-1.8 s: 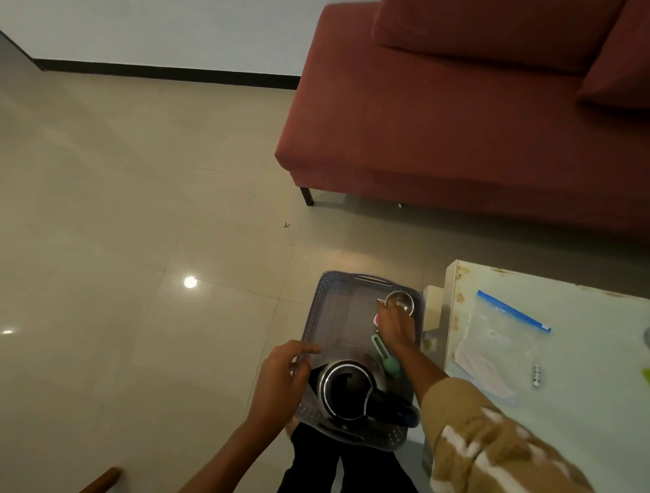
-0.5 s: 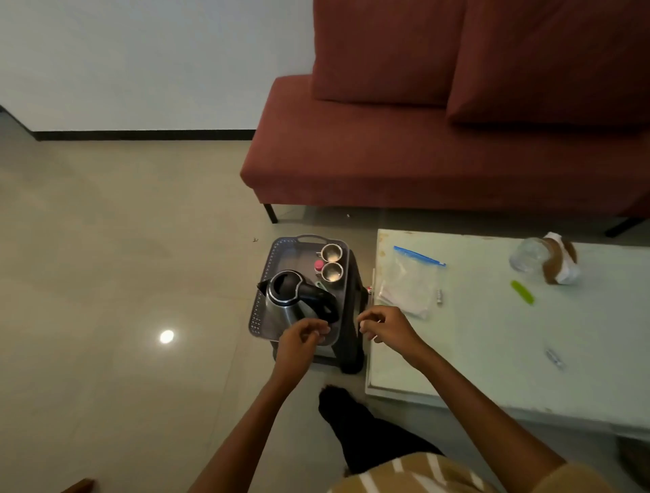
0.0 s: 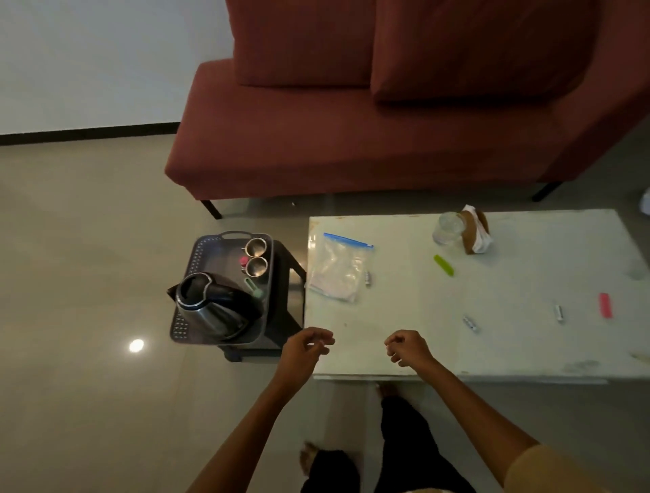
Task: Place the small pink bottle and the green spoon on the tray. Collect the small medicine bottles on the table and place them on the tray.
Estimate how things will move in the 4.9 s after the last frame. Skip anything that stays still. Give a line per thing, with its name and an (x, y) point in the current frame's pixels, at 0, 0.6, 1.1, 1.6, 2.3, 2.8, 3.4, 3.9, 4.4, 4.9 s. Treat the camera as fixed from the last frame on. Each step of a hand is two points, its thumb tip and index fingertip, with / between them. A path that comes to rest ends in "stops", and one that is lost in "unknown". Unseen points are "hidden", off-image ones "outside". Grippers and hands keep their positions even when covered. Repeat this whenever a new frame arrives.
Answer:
small white battery-like cylinder: (470, 323) (466, 321) (383, 292) (333, 300) (318, 302) (316, 315) (201, 396) (125, 404) (120, 298) (191, 281)
small white battery-like cylinder: (368, 278) (368, 278) (368, 278) (368, 278) (378, 295) (336, 295) (206, 385) (131, 390) (123, 290) (189, 278)
left hand: (321, 344)/(334, 338) (384, 312)/(392, 308) (379, 292)/(376, 292) (338, 290)/(342, 291) (320, 291)/(326, 291) (320, 303)/(320, 298) (202, 388)/(218, 372) (123, 394)/(144, 375) (106, 301)/(120, 295) (89, 323)/(104, 316)
right hand: (394, 349)/(387, 349) (468, 329)/(470, 325) (381, 296)/(385, 297) (371, 286)/(370, 281) (378, 302)/(375, 295) (337, 294)/(329, 282) (209, 400)/(202, 389) (127, 402)/(133, 391) (124, 292)/(124, 286) (189, 269)/(186, 272)

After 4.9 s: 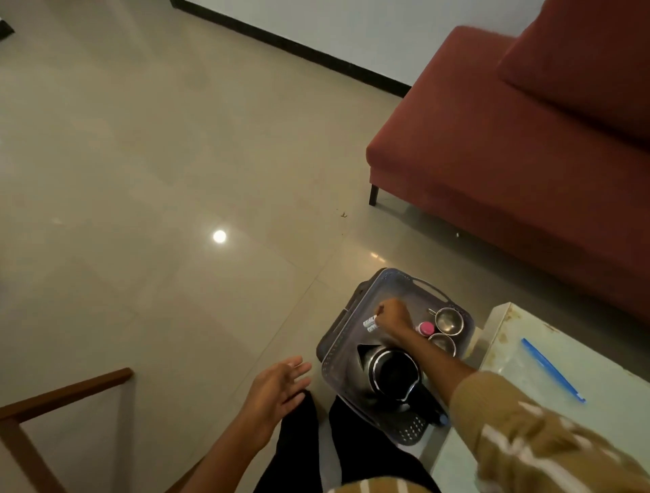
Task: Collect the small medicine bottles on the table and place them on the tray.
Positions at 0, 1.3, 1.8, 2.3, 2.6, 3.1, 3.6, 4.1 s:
small white battery-like cylinder: (372, 327) (346, 359) (344, 371) stops
small white battery-like cylinder: (370, 321) (340, 354) (338, 368) stops
left hand: (291, 365)/(304, 360) (289, 327)/(298, 321) (298, 328)/(308, 322) (329, 334)/(340, 329) (370, 380)/(380, 372) outside outside outside
right hand: (380, 317)/(373, 318) (352, 342)/(350, 344) (347, 355)/(349, 356) (365, 328)/(354, 327) (408, 380)/(399, 381) outside outside outside

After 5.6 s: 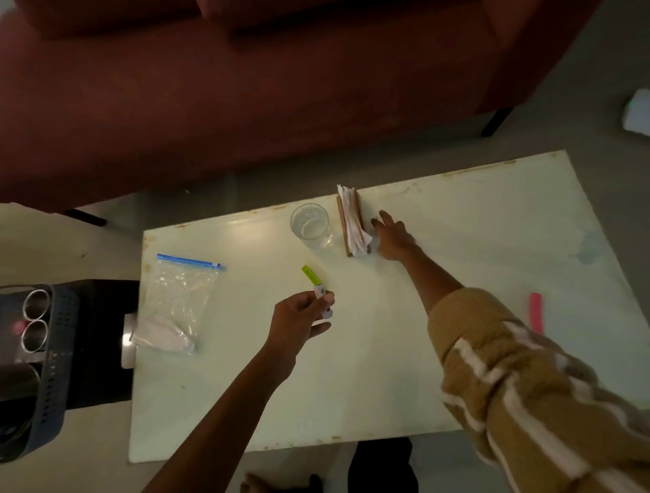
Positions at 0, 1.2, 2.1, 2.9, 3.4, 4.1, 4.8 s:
small white battery-like cylinder: (323, 301) (128, 483) outside outside outside outside outside
left hand: (331, 294)/(335, 298) outside/(94, 469) outside outside outside outside outside
right hand: (380, 246)/(374, 220) outside/(88, 471) outside outside outside outside outside

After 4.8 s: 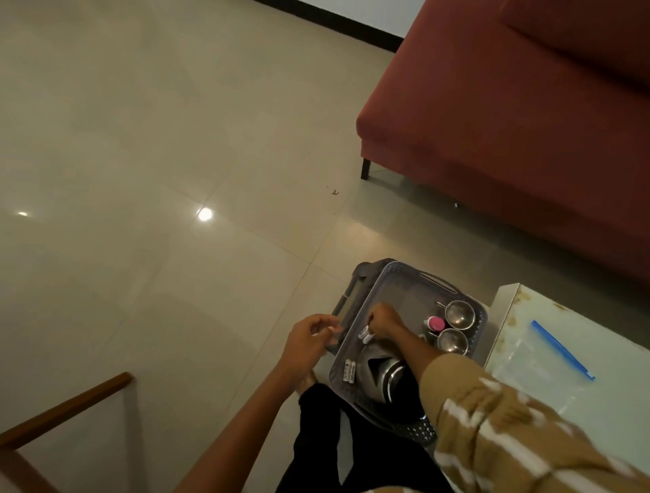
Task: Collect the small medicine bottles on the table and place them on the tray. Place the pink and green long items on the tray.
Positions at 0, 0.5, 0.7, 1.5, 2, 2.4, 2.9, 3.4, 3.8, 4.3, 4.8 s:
small white battery-like cylinder: (369, 336) (363, 338) (363, 340) (356, 353) (356, 353) (356, 353) hidden hidden hidden hidden hidden
small white battery-like cylinder: (364, 332) (359, 333) (359, 336) (351, 351) (351, 351) (351, 351) hidden hidden hidden hidden hidden
left hand: (333, 326)/(341, 322) (319, 340)/(331, 335) (321, 343)/(331, 339) (328, 345)/(338, 342) (348, 373)/(359, 368) outside/(382, 482) outside outside outside outside outside
right hand: (371, 329)/(370, 329) (366, 327)/(367, 331) (364, 328)/(367, 333) (361, 333)/(363, 339) (382, 369)/(367, 364) outside outside outside outside outside outside

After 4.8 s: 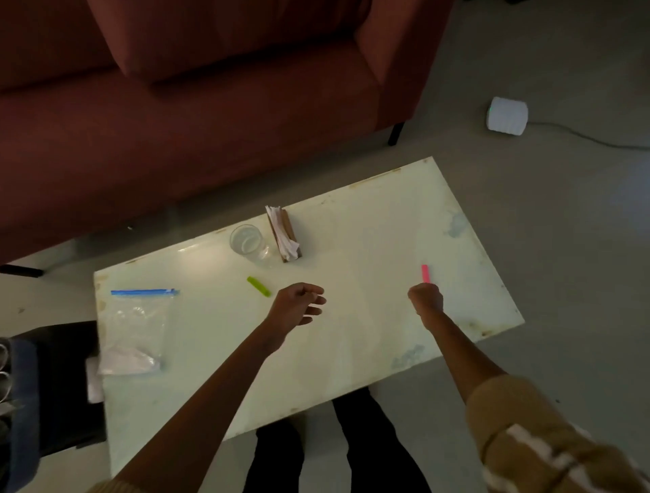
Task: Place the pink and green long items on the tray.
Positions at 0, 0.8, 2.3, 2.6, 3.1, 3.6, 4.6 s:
long pink clip: (426, 275) (321, 295) (151, 381) (104, 404) (50, 474) outside outside
long green clip: (259, 287) (259, 287) (241, 320) (107, 391) (36, 464) outside outside
left hand: (314, 295)/(324, 293) (312, 294)/(322, 294) (136, 385)/(138, 382) (69, 416)/(81, 401) outside outside outside
right hand: (416, 298)/(408, 300) (333, 310)/(321, 302) (240, 341)/(240, 333) (76, 421)/(92, 410) outside/(9, 491) outside outside

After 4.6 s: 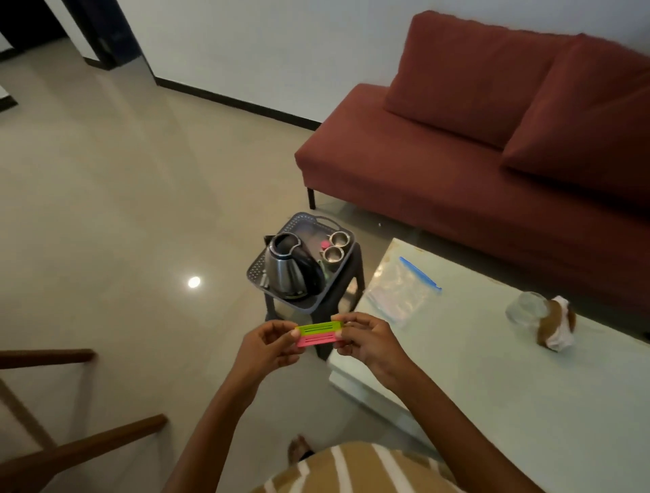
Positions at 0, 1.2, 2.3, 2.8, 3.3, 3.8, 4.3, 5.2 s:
long pink clip: (318, 340) (250, 202) (279, 250) (280, 248) (280, 244) (280, 244) (280, 244) hidden
long green clip: (319, 328) (255, 203) (277, 250) (277, 248) (277, 244) (277, 244) (277, 244) hidden
left hand: (299, 330)/(300, 328) (234, 207)/(234, 205) (225, 204)/(233, 213) (224, 201)/(232, 209) (230, 204)/(237, 210) (256, 200)/(262, 203) (244, 227)/(252, 228) (338, 269)/(345, 271)
right hand: (335, 334)/(330, 320) (266, 209)/(264, 200) (284, 245)/(282, 248) (288, 243)/(287, 246) (285, 238)/(284, 241) (330, 222)/(329, 221) (303, 243)/(294, 236) (395, 327)/(390, 326)

